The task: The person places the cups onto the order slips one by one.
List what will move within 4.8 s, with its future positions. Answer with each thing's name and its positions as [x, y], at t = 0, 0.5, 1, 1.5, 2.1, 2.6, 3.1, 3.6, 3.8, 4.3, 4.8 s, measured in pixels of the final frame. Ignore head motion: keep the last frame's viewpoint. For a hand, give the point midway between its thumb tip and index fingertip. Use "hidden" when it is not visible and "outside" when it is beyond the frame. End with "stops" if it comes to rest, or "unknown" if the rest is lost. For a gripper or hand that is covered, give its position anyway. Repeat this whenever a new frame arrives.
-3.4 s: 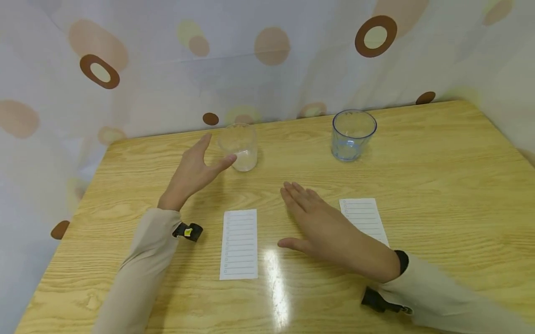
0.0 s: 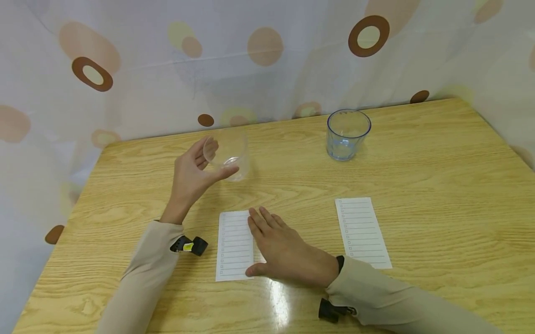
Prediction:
clear plastic cup: [228, 157] [225, 169] [218, 183] [219, 198] [223, 218] [226, 233] stops
left hand: [232, 151] [227, 165] [222, 180] [224, 196] [227, 217] [229, 228] [228, 233] stops

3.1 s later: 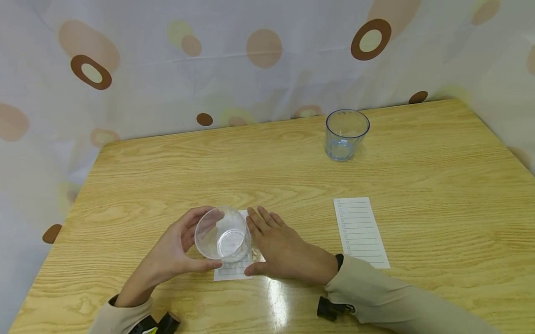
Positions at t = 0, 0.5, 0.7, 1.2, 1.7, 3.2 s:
left hand: [227, 233] [227, 234] [227, 234] [227, 234] [227, 233] [226, 206]

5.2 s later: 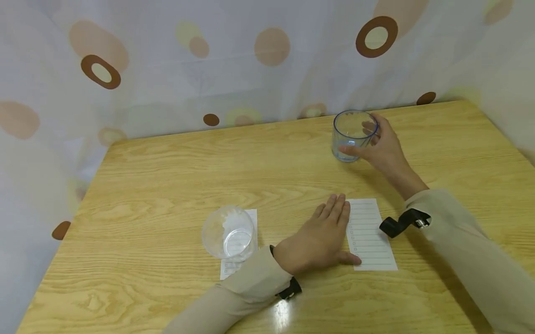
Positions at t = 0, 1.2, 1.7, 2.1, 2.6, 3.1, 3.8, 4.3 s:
blue-rimmed transparent cup: [354, 135] [363, 145] [373, 166] [378, 186] [381, 207] [381, 218] stops
right hand: [358, 131] [366, 142] [375, 164] [382, 185] [385, 207] [385, 218] [386, 222] [387, 222]

